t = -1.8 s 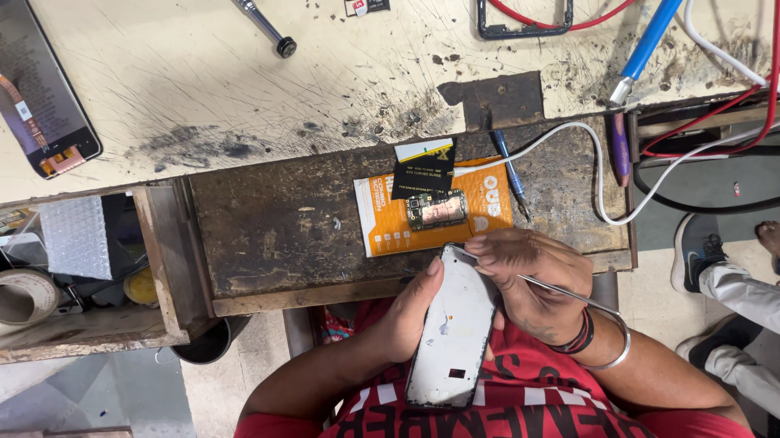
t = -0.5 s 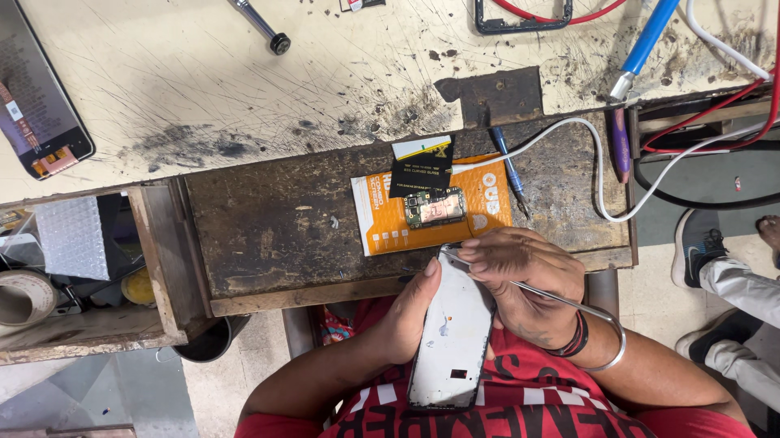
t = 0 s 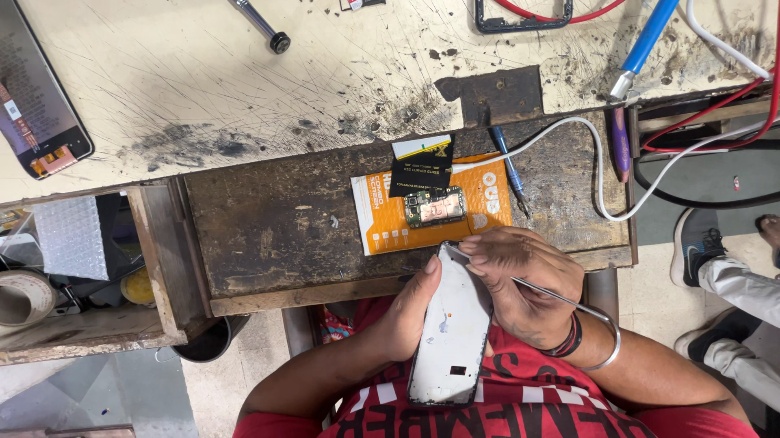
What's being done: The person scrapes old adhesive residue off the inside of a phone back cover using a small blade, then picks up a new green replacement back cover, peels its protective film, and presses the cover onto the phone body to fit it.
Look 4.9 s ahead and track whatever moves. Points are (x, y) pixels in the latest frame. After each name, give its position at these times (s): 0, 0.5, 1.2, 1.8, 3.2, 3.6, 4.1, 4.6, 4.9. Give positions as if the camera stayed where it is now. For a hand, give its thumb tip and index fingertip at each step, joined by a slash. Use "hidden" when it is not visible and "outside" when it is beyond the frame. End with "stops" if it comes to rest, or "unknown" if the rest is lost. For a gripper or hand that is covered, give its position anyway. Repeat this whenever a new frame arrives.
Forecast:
thin metal scraping blade: (531, 286) (530, 288) (531, 280) (529, 289) (532, 288) (533, 288) (533, 286) (527, 305) (536, 290)
left hand: (428, 258)/(483, 278) (423, 260)/(480, 291) (420, 258)/(480, 286) (420, 262)/(474, 296) (427, 262)/(480, 277) (423, 263)/(480, 290) (423, 262)/(481, 290) (419, 264)/(476, 288) (419, 262)/(484, 296)
right hand: (474, 264)/(480, 264) (470, 276)/(478, 270) (476, 266)/(480, 264) (471, 279)/(477, 276) (476, 270)/(482, 265) (473, 278)/(481, 274) (474, 275)/(482, 269) (470, 300)/(474, 298) (476, 279)/(484, 276)

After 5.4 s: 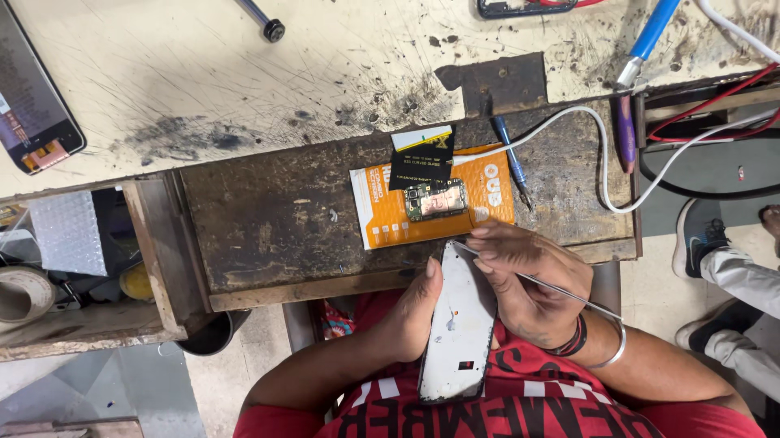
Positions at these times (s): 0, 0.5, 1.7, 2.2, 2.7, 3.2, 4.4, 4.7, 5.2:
phone body frame with grey inner plate: (458, 325) (459, 321) (452, 316) (449, 322) (444, 320) (444, 319) (434, 291) (421, 254) (397, 209)
thin metal scraping blade: (539, 282) (547, 283) (610, 220) (590, 245) (586, 232) (548, 281) (607, 230) (657, 202) (597, 272)
left hand: (426, 258)/(486, 279) (428, 259)/(488, 271) (408, 251)/(476, 216) (398, 253)/(490, 223) (391, 248)/(489, 236) (394, 247)/(489, 221) (364, 246)/(463, 219) (343, 241)/(427, 166) (310, 219)/(395, 120)
right hand: (483, 259)/(490, 256) (490, 256)/(499, 252) (547, 228)/(574, 210) (523, 243)/(548, 233) (525, 238)/(538, 228) (507, 253)/(516, 249) (545, 223)/(554, 217) (580, 225)/(583, 220) (526, 269)/(530, 261)

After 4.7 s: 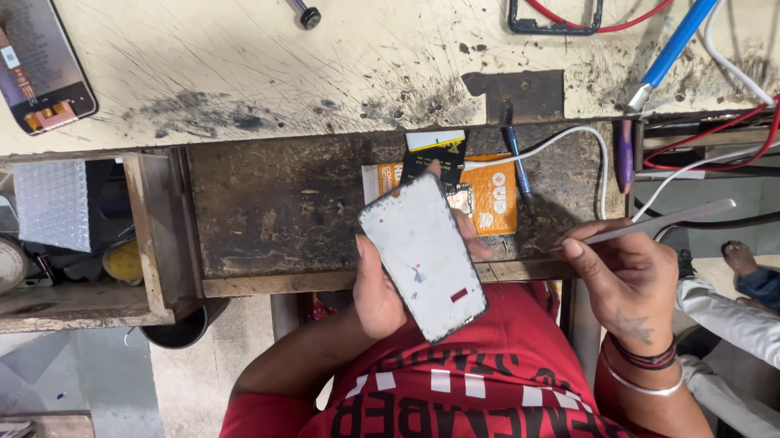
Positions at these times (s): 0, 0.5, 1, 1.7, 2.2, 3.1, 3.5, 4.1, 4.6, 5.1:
phone body frame with grey inner plate: (422, 257) (406, 209) (405, 211) (403, 212) (409, 213) (384, 217) (382, 216) (388, 215) (391, 216) (396, 215)
thin metal scraping blade: (643, 226) (586, 287) (557, 292) (548, 293) (529, 304) (532, 322) (593, 294) (523, 321) stops
left hand: (348, 237)/(433, 172) (323, 210)/(408, 124) (330, 230)/(404, 124) (330, 237)/(401, 130) (337, 234)/(411, 131) (306, 259)/(365, 129) (293, 255)/(366, 125) (294, 249)/(377, 117) (300, 249)/(385, 122) (308, 244)/(388, 122)
right hand: (570, 242)/(574, 238) (518, 280)/(523, 273) (494, 274)/(500, 267) (488, 277)/(492, 272) (473, 275)/(481, 256) (485, 312)/(480, 304) (554, 304)/(524, 291) (483, 316)/(478, 313) stops

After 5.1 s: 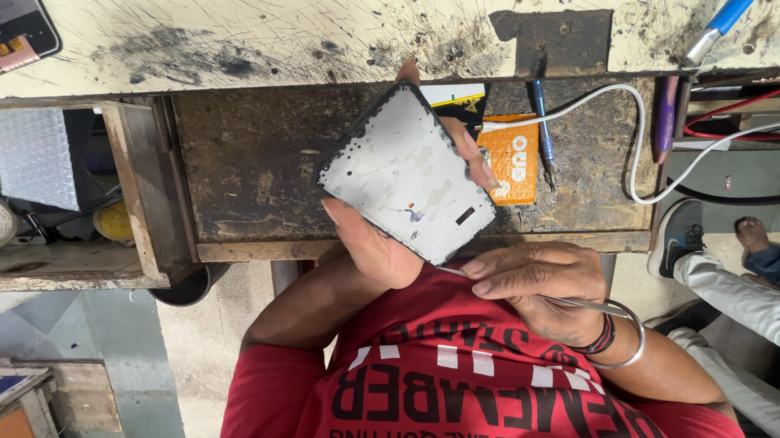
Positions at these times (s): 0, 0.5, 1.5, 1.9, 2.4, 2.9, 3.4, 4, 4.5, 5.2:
phone body frame with grey inner plate: (407, 176) (410, 177) (408, 174) (410, 175) (411, 175) (420, 179) (429, 189) (439, 197) (443, 201) (456, 208)
left hand: (310, 206)/(400, 69) (314, 200)/(403, 76) (314, 197)/(400, 70) (314, 196)/(401, 73) (316, 198)/(403, 76) (331, 202)/(422, 90) (340, 208)/(444, 96) (357, 202)/(465, 113) (361, 192)/(468, 114) (382, 190)/(487, 135)

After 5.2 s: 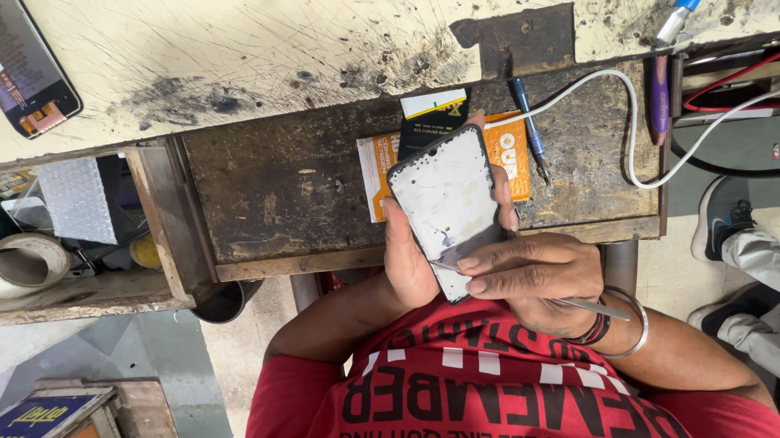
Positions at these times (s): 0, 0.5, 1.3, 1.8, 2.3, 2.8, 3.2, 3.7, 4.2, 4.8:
phone body frame with grey inner plate: (448, 211) (454, 215) (453, 213) (457, 216) (457, 216) (459, 216) stops
left hand: (371, 200)/(476, 135) (379, 199)/(479, 138) (382, 192)/(479, 150) (389, 189)/(487, 179) (389, 186)/(488, 180) (394, 185)/(494, 176) (395, 186)/(494, 180) (395, 186)/(490, 188) (396, 187)/(494, 176) (398, 187)/(494, 178)

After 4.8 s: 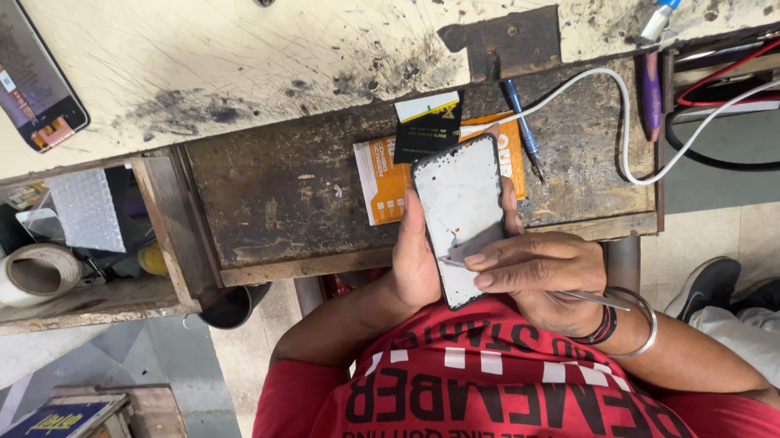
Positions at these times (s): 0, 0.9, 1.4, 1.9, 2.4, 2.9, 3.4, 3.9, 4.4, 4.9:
phone body frame with grey inner plate: (463, 219) (460, 218) (461, 220) (461, 218) (432, 225) (437, 263) (449, 283) (458, 291) (453, 287) (422, 263)
thin metal scraping blade: (536, 286) (534, 285) (533, 287) (536, 279) (539, 304) (505, 305) (499, 295) (501, 285) (508, 284) (558, 272)
left hand: (398, 190)/(493, 179) (396, 191)/(491, 177) (398, 191)/(494, 182) (397, 191)/(494, 177) (378, 291)/(420, 153) (436, 319)/(454, 196) (434, 357)/(437, 249) (449, 361)/(454, 254) (442, 358)/(449, 251) (417, 303)/(446, 190)
right hand: (490, 275)/(486, 275) (487, 276)/(484, 280) (488, 276)/(485, 281) (490, 275)/(489, 276) (477, 284)/(478, 258) (460, 287)/(467, 269) (459, 289)/(467, 267) (464, 286)/(466, 267) (465, 296)/(474, 283) (500, 283)/(504, 278)

